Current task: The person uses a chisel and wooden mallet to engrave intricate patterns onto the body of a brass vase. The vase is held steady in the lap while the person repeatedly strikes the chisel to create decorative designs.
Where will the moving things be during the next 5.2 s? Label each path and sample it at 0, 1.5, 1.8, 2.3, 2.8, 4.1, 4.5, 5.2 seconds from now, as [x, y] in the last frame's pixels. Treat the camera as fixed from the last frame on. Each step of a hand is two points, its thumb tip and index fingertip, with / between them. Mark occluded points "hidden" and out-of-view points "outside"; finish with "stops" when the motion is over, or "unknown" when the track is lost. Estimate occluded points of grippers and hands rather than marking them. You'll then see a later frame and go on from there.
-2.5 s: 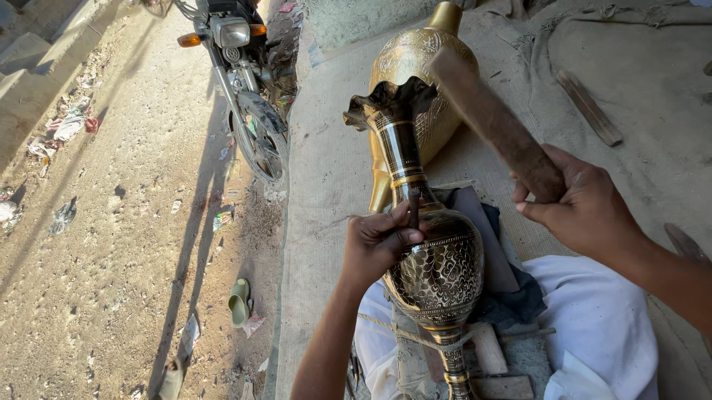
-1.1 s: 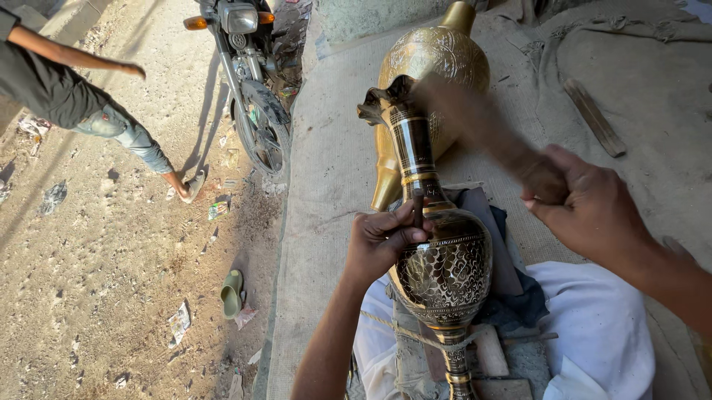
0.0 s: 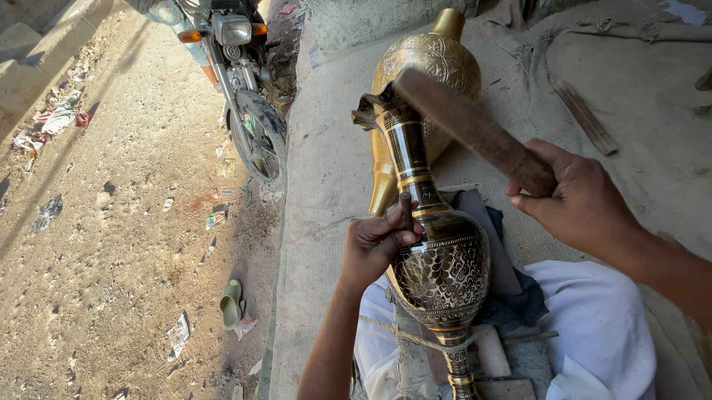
long wooden mallet stick: [476, 132] [469, 185] [443, 165] [609, 148] [560, 152] [521, 186] [501, 185] [517, 193]
small metal chisel: [406, 213] [393, 221] [392, 220] [358, 224] [435, 217] [430, 234] [432, 226] [436, 232]
left hand: [411, 233]/[414, 212] [403, 239]/[405, 233] [401, 239]/[402, 235] [375, 240]/[358, 209] [440, 234]/[428, 199] [428, 241]/[424, 214] [430, 239]/[425, 211] [436, 239]/[434, 211]
right hand: [520, 196]/[518, 169] [515, 187]/[498, 169] [511, 192]/[498, 169] [564, 207]/[577, 181] [535, 230]/[549, 197] [551, 182]/[533, 170] [557, 189]/[539, 165] [563, 197]/[540, 175]

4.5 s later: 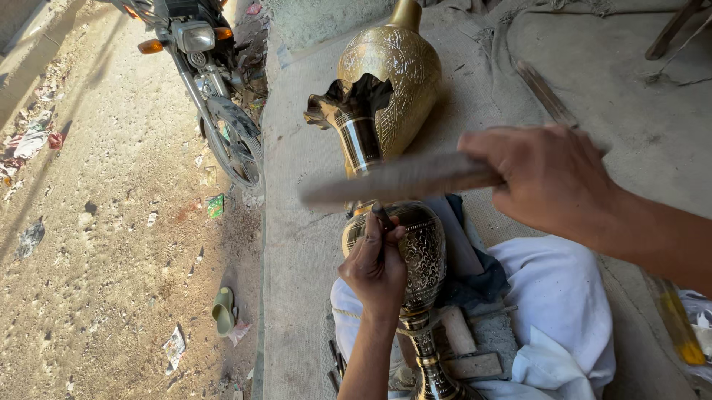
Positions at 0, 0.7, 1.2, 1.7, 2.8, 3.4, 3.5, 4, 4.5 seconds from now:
long wooden mallet stick: [439, 174] [457, 180] [438, 168] [419, 120] [461, 173] [449, 185] [396, 168] [417, 182] [446, 191]
small metal chisel: [384, 219] [388, 224] [392, 210] [383, 211] [379, 223] [378, 233] [376, 227] [379, 226] [382, 231]
right hand: [489, 173]/[470, 153] [497, 180]/[475, 162] [493, 179]/[476, 157] [496, 171]/[483, 153] [491, 190]/[469, 156] [464, 183]/[448, 173] [471, 182]/[452, 169] [477, 191]/[458, 158] [471, 183]/[461, 176]

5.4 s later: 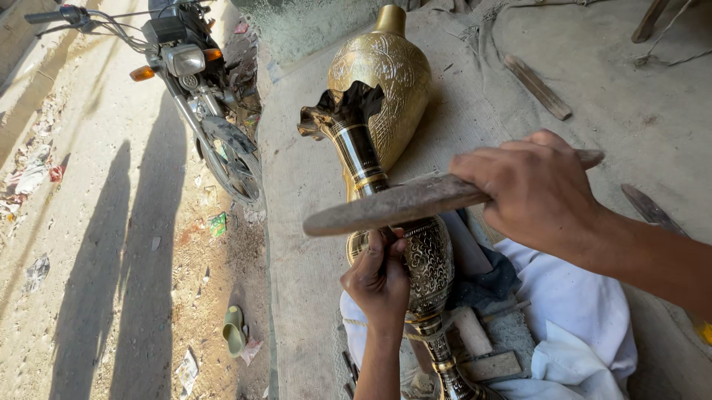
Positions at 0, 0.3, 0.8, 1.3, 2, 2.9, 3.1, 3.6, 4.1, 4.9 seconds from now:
long wooden mallet stick: [445, 193] [408, 186] [400, 155] [463, 173] [441, 171] [437, 195] [441, 197] [425, 198] [423, 167] [438, 206]
small metal chisel: [387, 236] [385, 228] [383, 221] [388, 219] [374, 230] [381, 246] [382, 246] [383, 241] [392, 232] [387, 242]
left hand: [388, 242]/[380, 217] [388, 245]/[380, 215] [392, 232]/[375, 207] [394, 234]/[381, 208] [386, 240]/[370, 216] [384, 252]/[379, 235] [385, 252]/[379, 233] [390, 252]/[383, 229] stops
right hand: [478, 186]/[464, 182] [477, 185]/[463, 176] [449, 171]/[449, 163] [494, 178]/[479, 168] [509, 180]/[478, 158] [455, 188]/[440, 176] [462, 190]/[445, 178] [469, 195]/[452, 174] [480, 193]/[453, 170] [477, 205]/[459, 187]

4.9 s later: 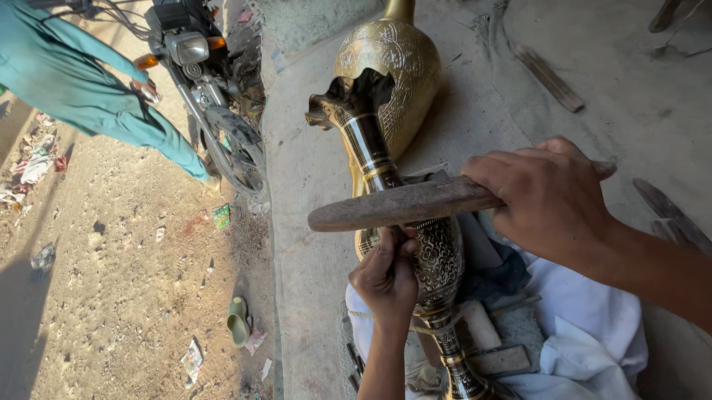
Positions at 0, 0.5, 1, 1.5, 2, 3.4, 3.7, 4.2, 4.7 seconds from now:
long wooden mallet stick: [451, 198] [433, 99] [412, 138] [470, 203] [381, 189] [436, 201] [458, 208] [426, 210] [412, 172]
small metal chisel: [397, 234] [394, 216] [396, 222] [391, 245] [387, 246] [399, 244] [397, 253] [395, 247] [393, 232]
left hand: [398, 243]/[394, 217] [399, 233]/[393, 207] [401, 236]/[393, 210] [396, 255]/[386, 233] [391, 252]/[387, 235] [400, 257]/[398, 239] [398, 255]/[394, 234] [397, 253]/[391, 231] [403, 241]/[393, 219]
right hand: [490, 197]/[473, 178] [474, 173]/[469, 134] [487, 182]/[473, 166] [506, 207]/[482, 184] [463, 187]/[442, 176] [490, 194]/[471, 176] [498, 209]/[469, 180] [490, 208]/[474, 183] [464, 187]/[459, 173]

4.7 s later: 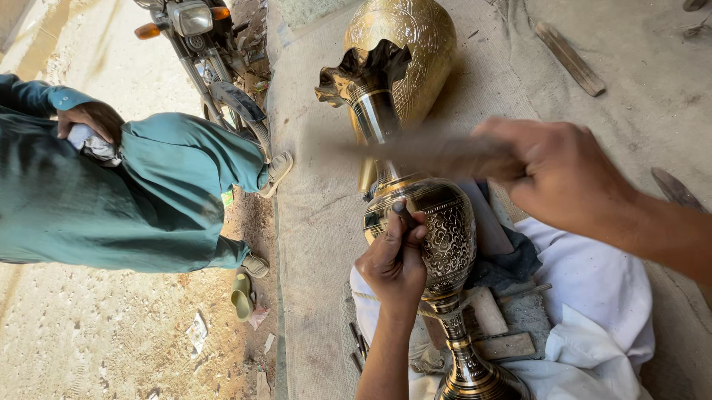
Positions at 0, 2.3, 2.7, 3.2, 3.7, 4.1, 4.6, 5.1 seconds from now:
long wooden mallet stick: [428, 152] hidden [450, 200] [494, 206] [500, 211] [513, 167] [459, 193] [500, 189]
small metal chisel: [405, 216] [418, 247] [411, 246] [410, 262] [411, 260] [400, 238] [405, 245] [400, 240]
left hand: [414, 225]/[406, 202] [419, 237]/[408, 223] [410, 253]/[407, 237] [412, 249]/[403, 233] [407, 254]/[404, 237] [409, 239]/[388, 221] [408, 245]/[397, 229] [412, 241]/[396, 227]

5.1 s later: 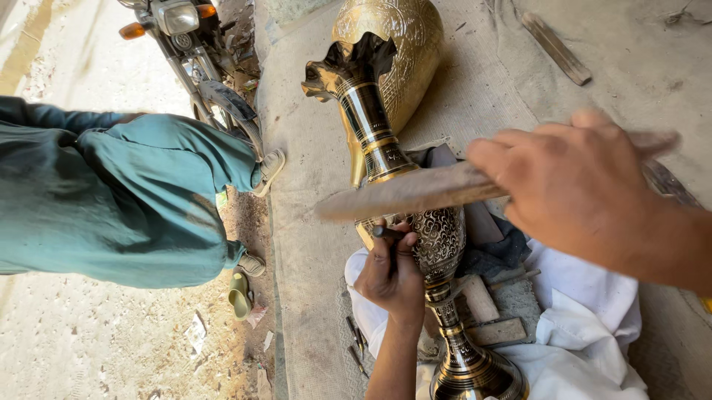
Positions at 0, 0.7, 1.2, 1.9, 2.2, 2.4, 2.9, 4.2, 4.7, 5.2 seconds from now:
long wooden mallet stick: [484, 179] [453, 183] [428, 185] [474, 210] [480, 215] [493, 213] [464, 205] [482, 177] [564, 90] [502, 191]
small metal chisel: [389, 233] [396, 226] [392, 232] [388, 247] [387, 247] [387, 243] [389, 235] [410, 210] [428, 206] [427, 214]
left hand: [401, 234]/[384, 221] [398, 232]/[400, 216] [400, 237]/[398, 220] [398, 240]/[397, 222] [396, 241]/[396, 225] [398, 239]/[402, 236] [396, 240]/[400, 234] [404, 222]/[411, 196] [406, 227]/[426, 192] [408, 222]/[429, 195]
right hand: [516, 186]/[496, 166] [507, 203]/[502, 174] [498, 196]/[482, 160] [506, 215]/[498, 182] [520, 220]/[506, 189] [529, 218]/[512, 186] [524, 230]/[506, 185] [530, 189]/[499, 157] [513, 181]/[519, 144] [550, 194]/[536, 170]

